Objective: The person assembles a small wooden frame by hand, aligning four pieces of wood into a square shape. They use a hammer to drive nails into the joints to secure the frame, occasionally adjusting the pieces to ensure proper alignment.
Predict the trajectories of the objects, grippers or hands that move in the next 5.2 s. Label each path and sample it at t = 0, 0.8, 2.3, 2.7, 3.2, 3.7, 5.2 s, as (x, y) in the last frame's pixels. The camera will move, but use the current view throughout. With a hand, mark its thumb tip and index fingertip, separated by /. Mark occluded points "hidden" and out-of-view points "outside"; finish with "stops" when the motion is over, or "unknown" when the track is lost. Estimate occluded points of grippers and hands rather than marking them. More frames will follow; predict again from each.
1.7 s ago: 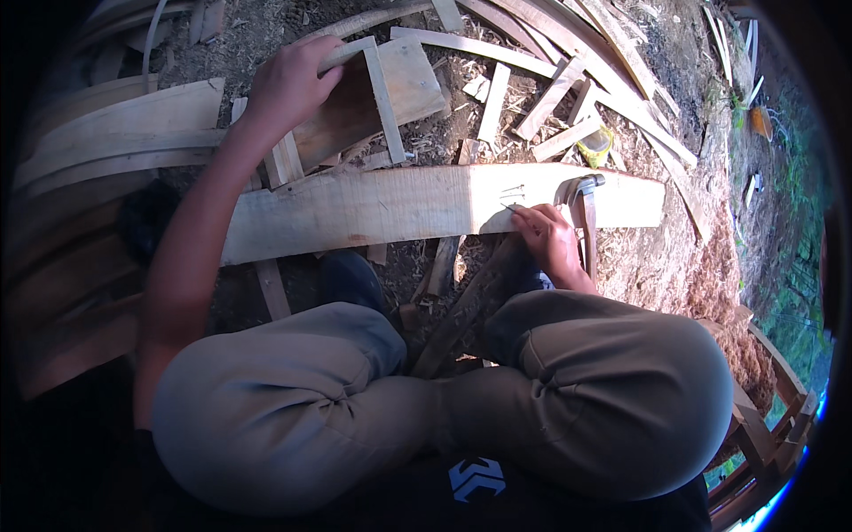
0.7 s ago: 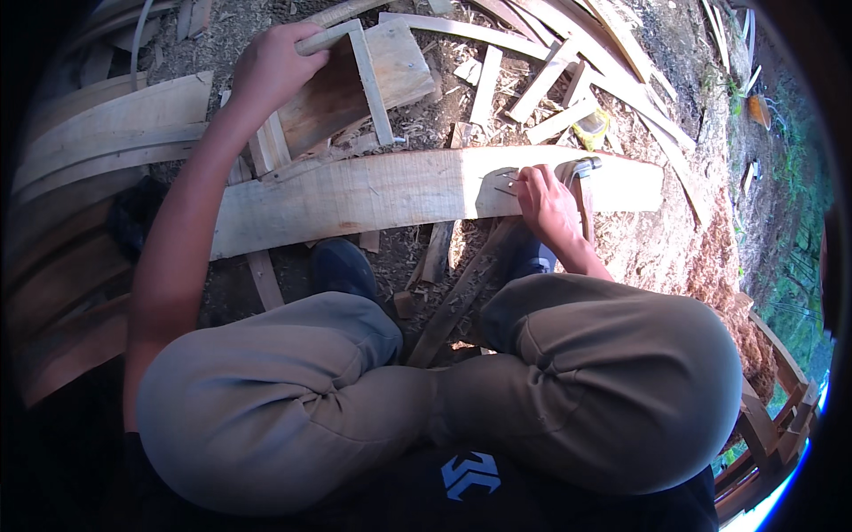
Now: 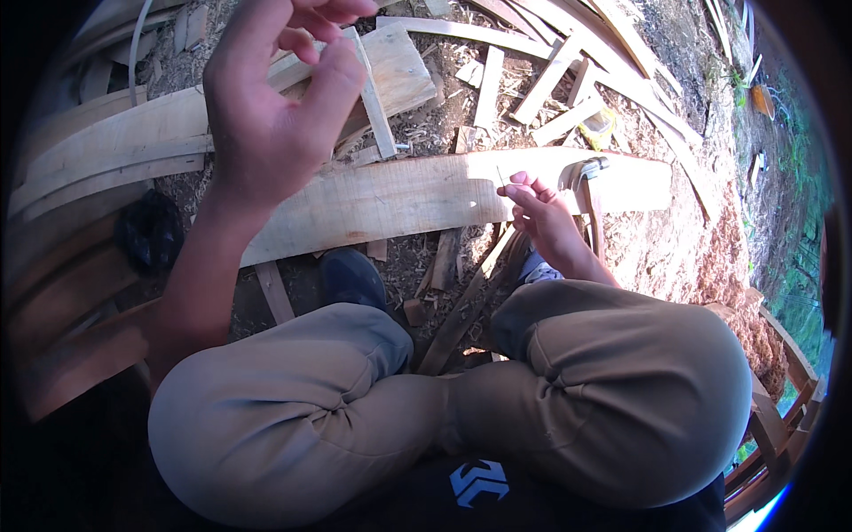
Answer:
claw hammer with wooden handle: (592, 194) (592, 194) (620, 176) (528, 105) (501, 94) (487, 101) (480, 99)
thin metal nail: (501, 177) (462, 185) (420, 120) (425, 102) stops
left hand: (344, 49)/(360, 2) (466, 192)/(463, 191) (426, 132)/(428, 136) (428, 110)/(432, 117) (431, 111)/(436, 119) (428, 104)/(431, 119) (434, 104)/(435, 118)
right hand: (511, 189)/(511, 181) (486, 201)/(484, 177) (602, 220)/(600, 210) (559, 162)/(555, 155) (526, 141)/(531, 150) (513, 134)/(534, 153) (511, 139)/(536, 151)

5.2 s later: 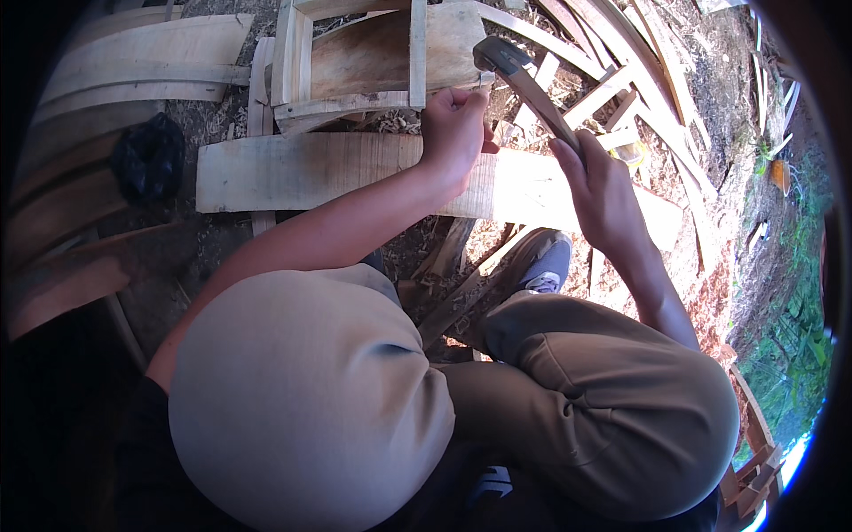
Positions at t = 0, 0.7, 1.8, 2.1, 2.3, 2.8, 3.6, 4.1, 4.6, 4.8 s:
claw hammer with wooden handle: (538, 100) (547, 89) (538, 104) (544, 97) (552, 89) (547, 95) (551, 91) (555, 86) (550, 86) (556, 90)
small square wooden frame: (350, 55) (350, 55) (350, 55) (350, 55) (350, 55) (353, 60) (356, 61) (362, 59) (362, 64) (367, 64)

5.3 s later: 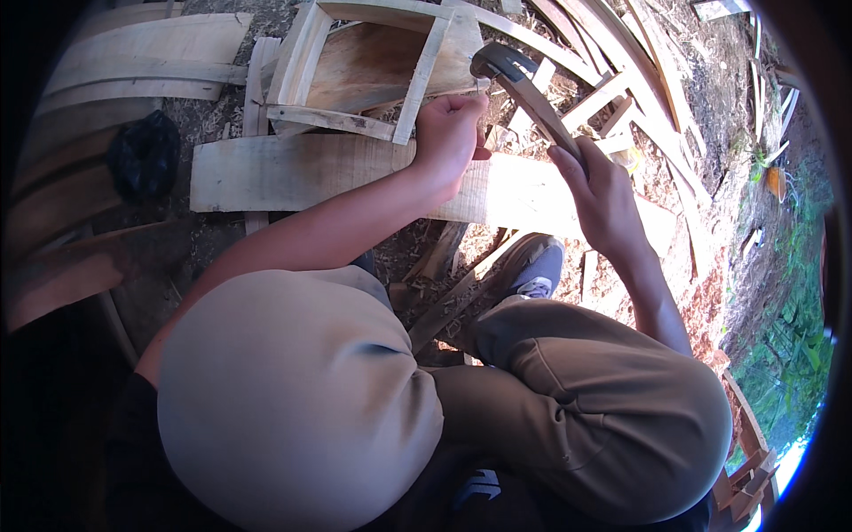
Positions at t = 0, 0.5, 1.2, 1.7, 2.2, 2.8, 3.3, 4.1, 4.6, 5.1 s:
claw hammer with wooden handle: (534, 104) (531, 94) (534, 95) (544, 86) (538, 94) (523, 113) (553, 85) (530, 110) (593, 95) (577, 183)
thin metal nail: (478, 86) (471, 86) (475, 84) (478, 84) (475, 88) (476, 95) (471, 90) (479, 94) (476, 95) (509, 159)
left hand: (489, 100)/(485, 107) (486, 99)/(483, 108) (483, 99)/(481, 109) (487, 101)/(485, 107) (482, 101)/(479, 111) (481, 103)/(481, 111) (485, 102)/(485, 109) (487, 103)/(487, 112) (488, 106)/(486, 113) (501, 173)/(501, 168)
right hand: (559, 153)/(571, 167) (561, 142)/(573, 157) (554, 146)/(566, 162) (558, 143)/(568, 161) (550, 150)/(563, 167) (544, 152)/(558, 167) (564, 137)/(570, 162) (552, 157)/(562, 167) (593, 146)/(595, 164) (588, 212)/(606, 203)

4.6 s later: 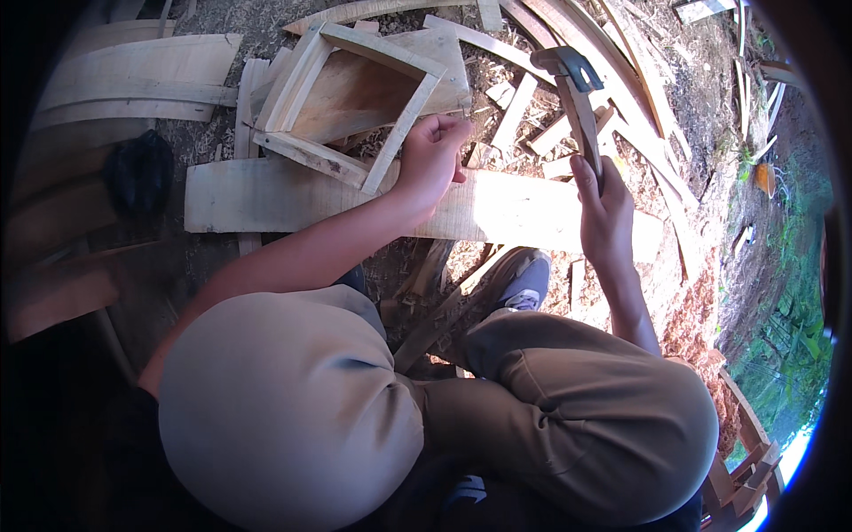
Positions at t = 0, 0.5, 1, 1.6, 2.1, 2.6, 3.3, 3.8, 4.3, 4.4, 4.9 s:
claw hammer with wooden handle: (579, 112) (564, 198) (578, 207) stops
thin metal nail: (465, 114) (497, 177) (510, 202) (510, 209) (513, 205) (512, 207) (508, 202) (496, 185) (506, 199) stops
left hand: (476, 125)/(475, 131) (489, 191)/(489, 185) (498, 208)/(502, 205) (493, 211)/(496, 215) (498, 213)/(496, 217) (497, 212)/(491, 215) (496, 199)/(491, 200) (497, 201)/(489, 200) (506, 209)/(501, 204) stops
right hand: (579, 162)/(582, 179) (576, 226)/(594, 215) (517, 215)/(511, 199) (522, 212)/(524, 199) (523, 210)/(528, 201) (529, 209)/(529, 197) (522, 214)/(514, 200) (513, 219)/(505, 217) stops

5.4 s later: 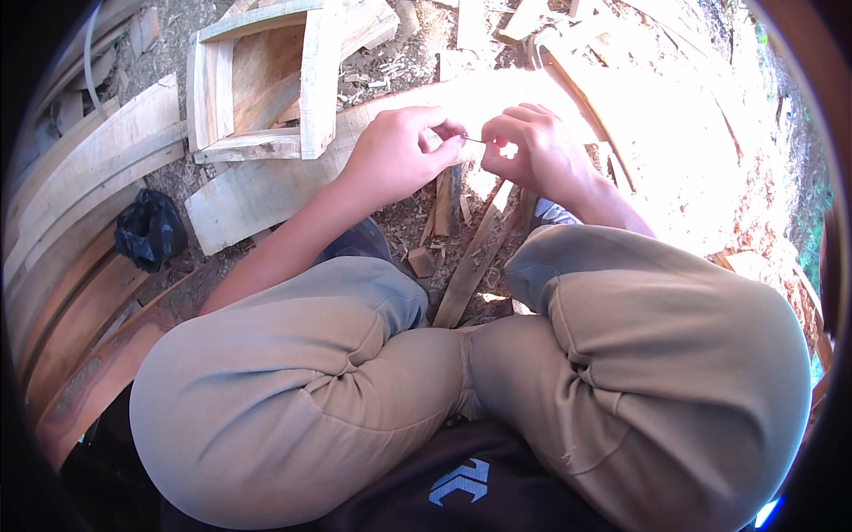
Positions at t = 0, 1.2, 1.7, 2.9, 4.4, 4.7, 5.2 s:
claw hammer with wooden handle: (570, 88) (570, 88) (574, 89) (481, 161) (514, 140) (524, 133) (567, 111)
thin metal nail: (475, 140) (453, 153) hidden (430, 140) (432, 140) (408, 128) (412, 134)
left hand: (457, 147)/(459, 133) (446, 161)/(441, 157) (429, 150)/(426, 151) (424, 144)/(415, 162) (429, 138)/(411, 160) (414, 135)/(386, 157) (425, 134)/(414, 121)
right hand: (496, 143)/(495, 138) (540, 115)/(541, 95) (605, 146)/(620, 123) (550, 195)/(548, 163) (573, 186)/(583, 157) (573, 181)/(583, 154) (590, 169)/(599, 152)

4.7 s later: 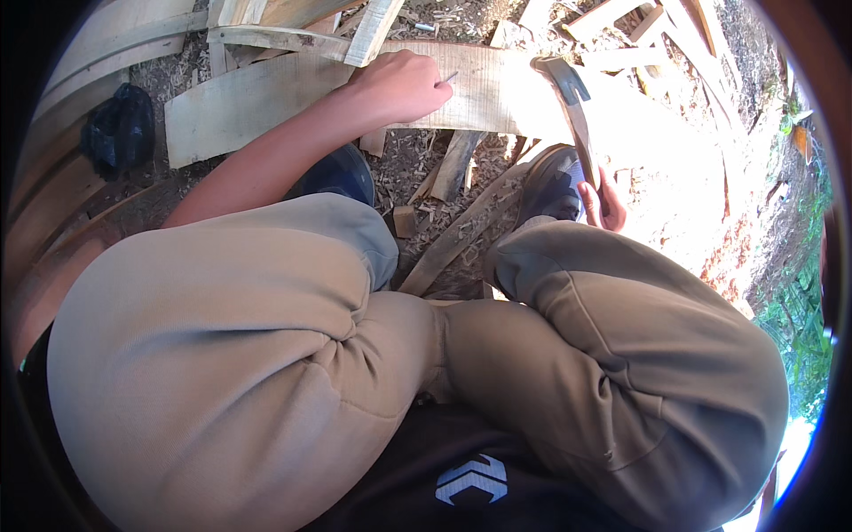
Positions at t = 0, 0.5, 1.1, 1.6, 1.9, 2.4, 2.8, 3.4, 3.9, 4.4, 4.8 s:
claw hammer with wooden handle: (578, 122) (611, 119) (628, 115) (628, 115) (628, 115) (628, 115) (628, 115) (625, 123) (624, 122) (641, 124) (630, 126)
thin metal nail: hidden hidden hidden (548, 116) (508, 138) (498, 133) (471, 55) (463, 65) stops
left hand: (444, 89)/(408, 102) (458, 91)/(451, 75) (445, 98)/(444, 82) (474, 134)/(483, 112) (503, 148)/(504, 127) (487, 138)/(487, 128) (467, 60)/(466, 55) (458, 67)/(460, 60) stops
right hand: (579, 184)/(594, 163) (594, 179)/(606, 166) (615, 161)/(630, 151) (554, 127)/(558, 121) (513, 150)/(515, 140) (539, 138)/(551, 112) (595, 171)/(626, 153) (599, 170)/(625, 147) (608, 161)/(625, 145) (604, 157)/(607, 143) (595, 158)/(600, 143)

